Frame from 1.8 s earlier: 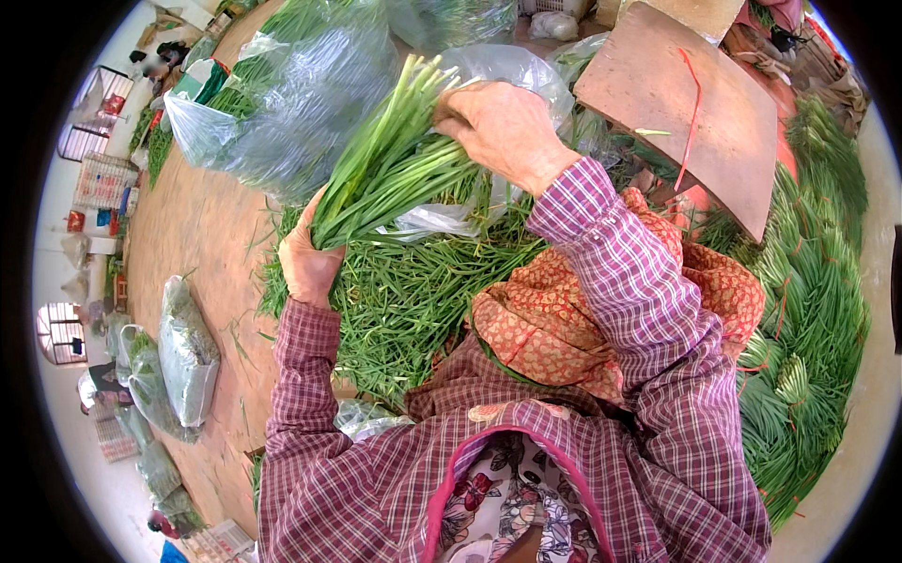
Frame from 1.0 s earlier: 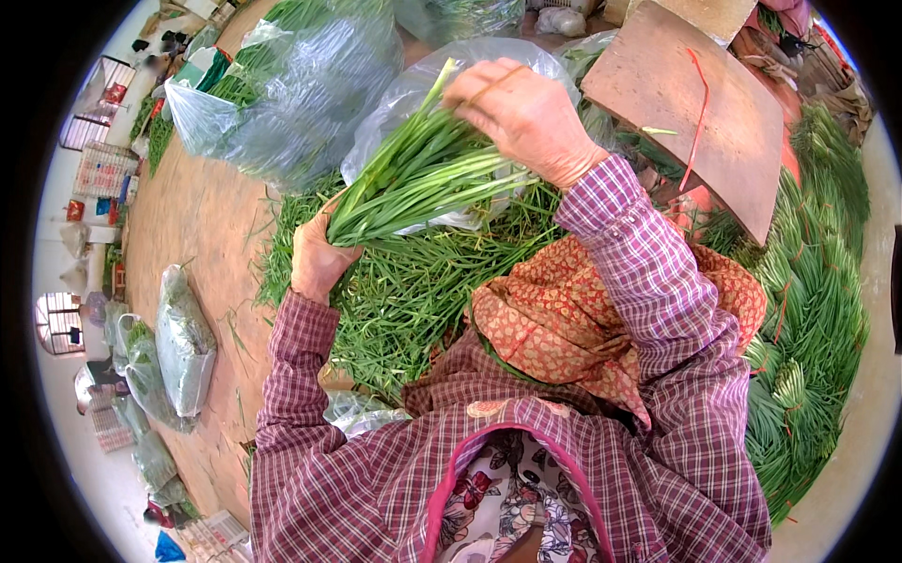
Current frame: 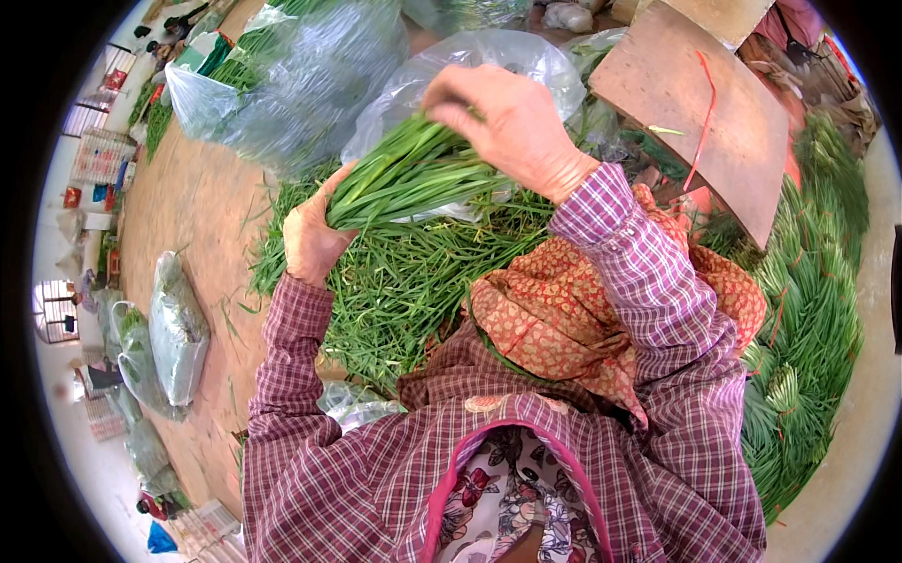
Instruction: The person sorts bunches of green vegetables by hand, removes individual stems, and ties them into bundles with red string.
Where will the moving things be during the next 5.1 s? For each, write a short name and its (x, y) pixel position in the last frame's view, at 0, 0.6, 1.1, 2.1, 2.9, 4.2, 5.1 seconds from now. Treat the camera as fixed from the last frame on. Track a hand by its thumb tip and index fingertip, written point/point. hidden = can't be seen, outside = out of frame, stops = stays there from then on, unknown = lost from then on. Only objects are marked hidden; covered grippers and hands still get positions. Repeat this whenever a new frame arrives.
bunch of green garlic chives: (406, 175) (380, 155) (394, 150) (372, 110) (523, 213) (647, 63) (551, 131)
left hand: (360, 211)/(353, 164) (330, 209)/(310, 164) (335, 202)/(319, 156) (343, 181)/(311, 139) (384, 170)/(383, 85) (194, 49)/(208, 36) (417, 41)/(450, 21)
right hand: (436, 117)/(439, 104) (463, 122)/(477, 102) (524, 100)/(529, 95) (500, 139)/(522, 106) (508, 74)/(485, 82) outside outside

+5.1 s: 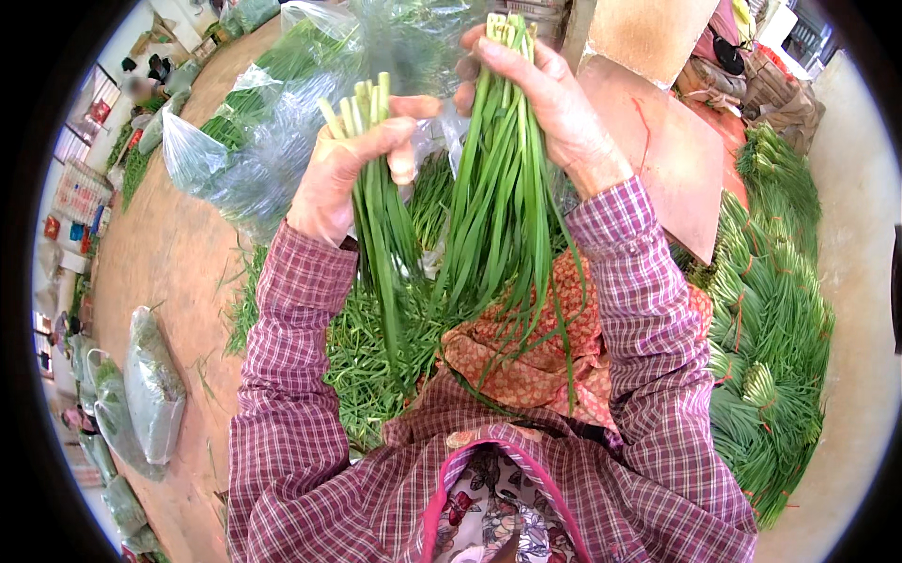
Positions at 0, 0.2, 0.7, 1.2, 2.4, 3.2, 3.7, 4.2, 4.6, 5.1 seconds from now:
bunch of green garlic chives: (500, 190) (443, 208) (451, 283) (458, 304) (457, 302) (434, 237) (446, 290) (459, 299) stops
left hand: (402, 125)/(423, 106) (361, 66)/(400, 55) (404, 208)/(443, 173) (456, 258)/(504, 193) (447, 247)/(497, 199) (382, 111)/(416, 87) (378, 196)/(444, 148) (407, 201)/(452, 168) (439, 207)/(471, 178) (435, 212)/(475, 170)
right hand: (482, 43)/(459, 42) (422, 41)/(401, 47) (415, 160)/(414, 128) (501, 100)/(501, 95) (486, 141)/(470, 126) (455, 194)/(461, 148) (483, 253)/(475, 267) (444, 191)/(459, 172) (464, 159)/(468, 144) (503, 131)/(505, 103)

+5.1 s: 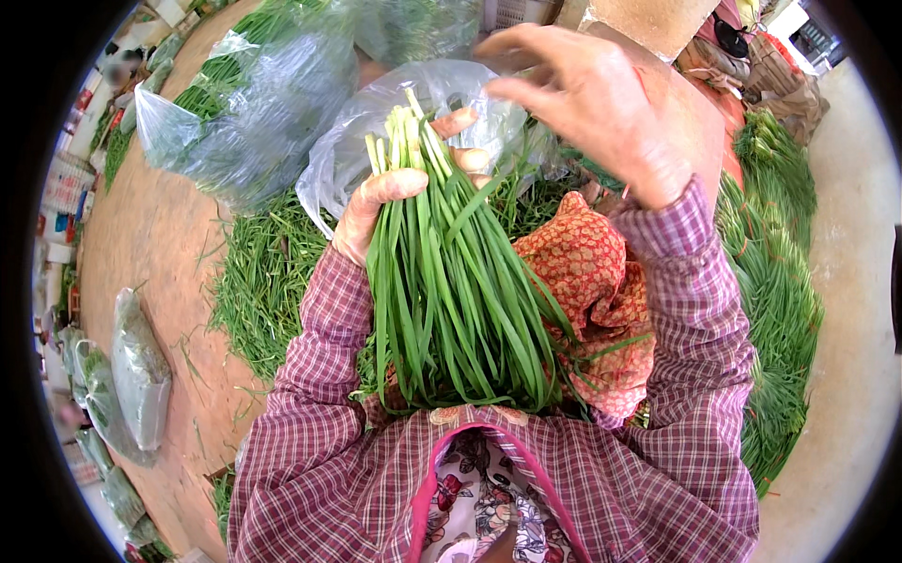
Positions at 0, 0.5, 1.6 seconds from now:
right hand: (496, 88)/(499, 58) (531, 34)/(539, 25) (534, 125)/(533, 115)

